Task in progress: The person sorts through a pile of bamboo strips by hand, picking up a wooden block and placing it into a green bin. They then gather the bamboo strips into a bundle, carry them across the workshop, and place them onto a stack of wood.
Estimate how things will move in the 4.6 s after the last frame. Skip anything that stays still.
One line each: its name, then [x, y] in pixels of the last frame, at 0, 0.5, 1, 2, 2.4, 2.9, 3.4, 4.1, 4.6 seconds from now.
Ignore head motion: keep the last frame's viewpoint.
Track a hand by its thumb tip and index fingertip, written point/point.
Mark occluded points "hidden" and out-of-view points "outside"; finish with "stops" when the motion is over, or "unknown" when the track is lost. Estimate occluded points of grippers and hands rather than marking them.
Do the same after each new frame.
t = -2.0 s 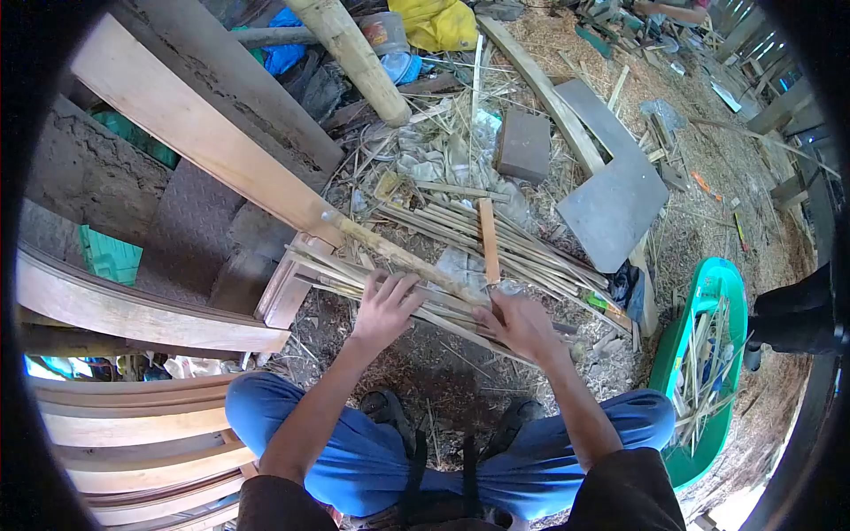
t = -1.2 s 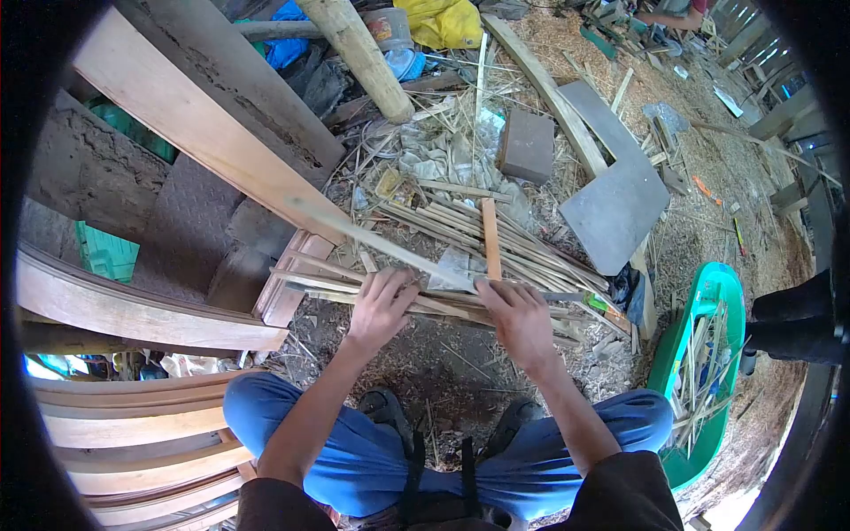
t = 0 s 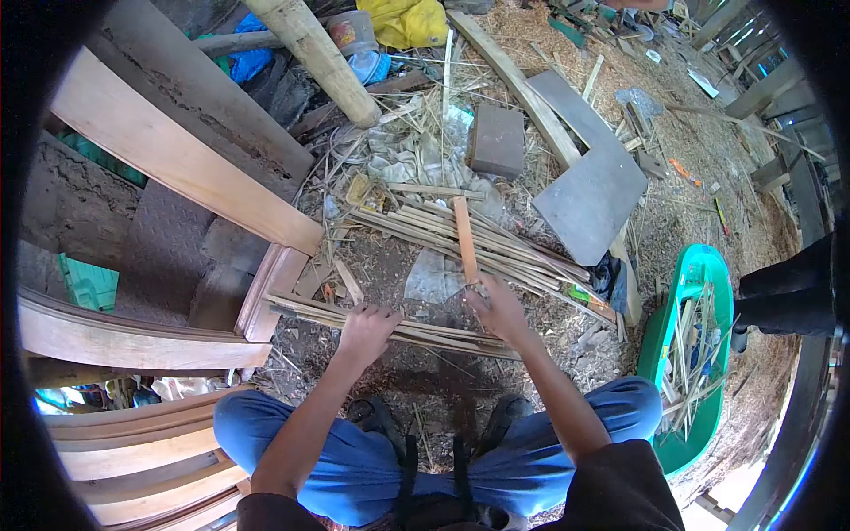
bundle of bamboo strips: [396, 328] [386, 327] [427, 337] [572, 390] [559, 384] [498, 356] [408, 313] [405, 308] [444, 332]
flat orange wooden block: [465, 240] [464, 237] [492, 276] [665, 359] stops
left hand: [382, 341]/[397, 318] [373, 337]/[386, 317] [415, 344]/[431, 331] [558, 379]/[577, 377] [541, 371]/[562, 368] [479, 348]/[499, 341] [396, 318]/[413, 304] [404, 322]/[423, 308] [443, 338]/[460, 333]
right hand: [466, 298]/[474, 276] [467, 285]/[471, 281] [517, 328]/[518, 321] [643, 408]/[671, 404] [641, 415]/[655, 403] [605, 381]/[619, 367] [494, 296]/[508, 268] [487, 291]/[490, 276] [512, 338]/[510, 326]

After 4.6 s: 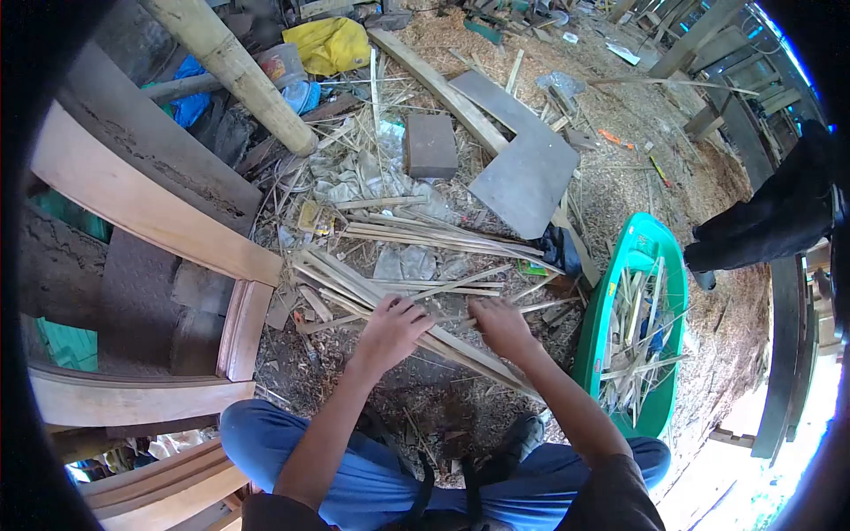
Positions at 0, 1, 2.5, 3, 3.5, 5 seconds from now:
bundle of bamboo strips: [414, 327] [424, 353] [433, 351] [427, 347] [433, 346] [380, 360]
left hand: [415, 333]/[430, 324] [407, 362]/[422, 343] [427, 347]/[431, 340] [405, 351]/[412, 339] [402, 347]/[413, 331] [374, 369]/[393, 355]
right hand: [479, 320]/[475, 310] [462, 362]/[462, 352] [459, 346]/[479, 305] [459, 381]/[454, 327] [468, 374]/[459, 316] [465, 351]/[458, 333]

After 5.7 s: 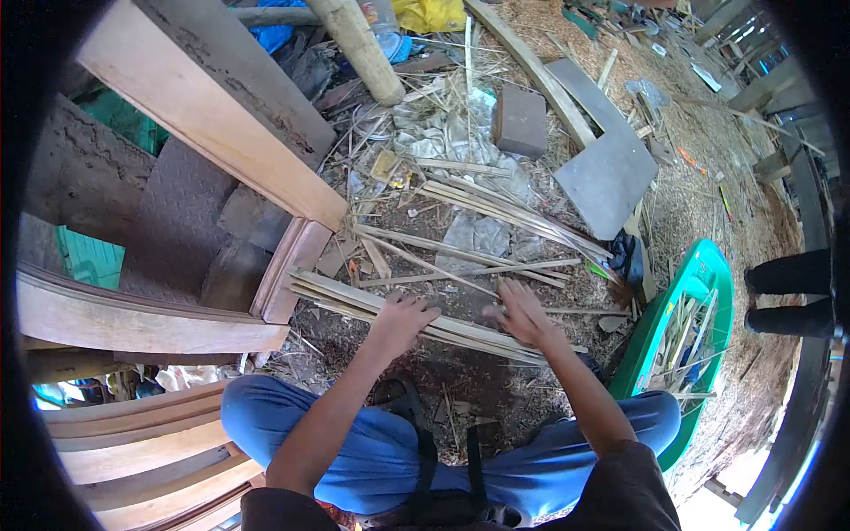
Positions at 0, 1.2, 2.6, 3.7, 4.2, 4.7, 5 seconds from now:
bundle of bamboo strips: [422, 323] [445, 324] [519, 337] [438, 266] [435, 273] [466, 313] [503, 339]
left hand: [417, 334]/[435, 315] [441, 330]/[463, 309] [507, 332]/[528, 319] [438, 282]/[456, 254] [441, 288]/[461, 258] [463, 320]/[490, 299] [505, 338]/[526, 329]
right hand: [488, 311]/[499, 290] [528, 302]/[530, 287] [539, 384]/[550, 344] [504, 238]/[510, 208] [508, 248]/[511, 225] [554, 290]/[555, 262] [587, 350]/[591, 325]

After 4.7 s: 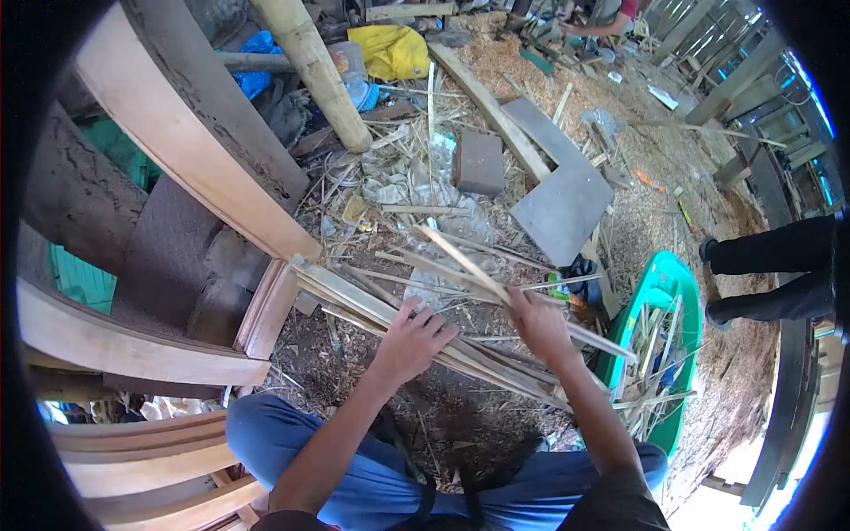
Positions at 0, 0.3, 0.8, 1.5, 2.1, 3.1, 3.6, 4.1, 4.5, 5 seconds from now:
bundle of bamboo strips: [432, 340] [467, 360] [490, 385] [497, 378] [490, 376] [481, 356] [526, 368] hidden hidden hidden
left hand: [430, 347]/[452, 326] [469, 359]/[486, 349] [477, 373]/[490, 364] [469, 370]/[478, 359] [459, 375]/[482, 352] [449, 353]/[470, 332] [477, 377]/[501, 344] unknown
right hand: [511, 314]/[510, 288] [547, 364]/[548, 342] [539, 383]/[541, 363] [508, 410]/[516, 362] [507, 408]/[504, 358] [510, 362]/[509, 329] [546, 372]/[548, 347] unknown

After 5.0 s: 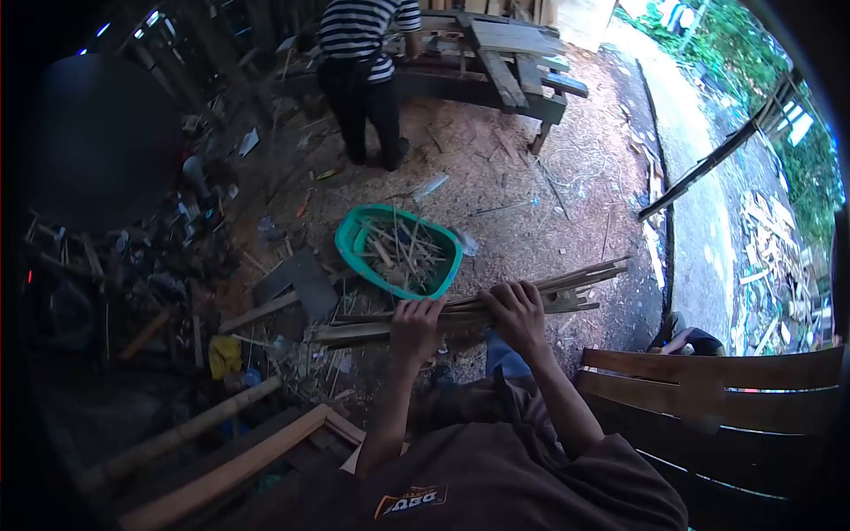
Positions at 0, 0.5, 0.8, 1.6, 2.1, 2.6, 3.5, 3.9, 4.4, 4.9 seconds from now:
bundle of bamboo strips: [465, 311] [565, 218] [617, 166] [652, 86] [631, 49] [608, 21] outside outside [530, 15] [529, 28]
left hand: [440, 321]/[442, 297] [560, 216]/[565, 194] [614, 153]/[622, 142] [648, 73]/[652, 68] [630, 42]/[631, 36] [608, 15]/[607, 10] outside outside [530, 18]/[528, 16] [529, 25]/[527, 23]
right hand: [491, 310]/[484, 292] [599, 205]/[598, 191] [647, 157]/[649, 145] [666, 78]/[667, 72] [644, 43]/[642, 37] [618, 13]/[616, 9] outside outside [533, 16]/[535, 15] [536, 30]/[536, 27]

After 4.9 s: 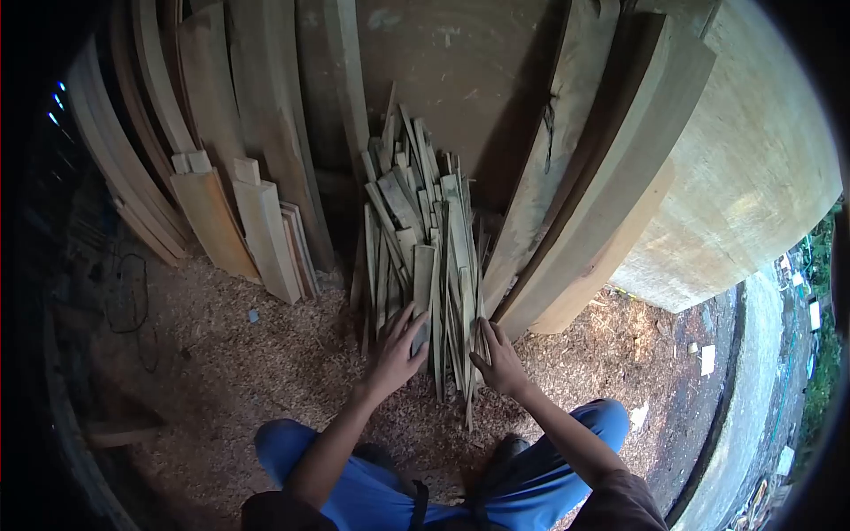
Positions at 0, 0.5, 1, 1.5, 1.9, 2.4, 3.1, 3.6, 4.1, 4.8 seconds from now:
thin bamboo strip: [474, 339] [480, 326] [543, 278] [478, 261] [477, 260] hidden hidden hidden hidden hidden
left hand: [426, 343]/[425, 312] [432, 350]/[436, 325] [444, 352]/[450, 322] [448, 352]/[453, 324] [447, 349]/[452, 324] [452, 348]/[457, 323] [445, 348]/[450, 319] [425, 327]/[411, 293] [418, 311]/[410, 293] [417, 311]/[409, 290]
right hand: [470, 356]/[486, 315] [471, 328]/[483, 311] [534, 301]/[537, 276] [478, 332]/[488, 314] [482, 333]/[483, 324] [506, 314]/[505, 299] [479, 319]/[486, 293] [447, 325]/[457, 315] [483, 308]/[486, 296] [500, 295]/[503, 289]

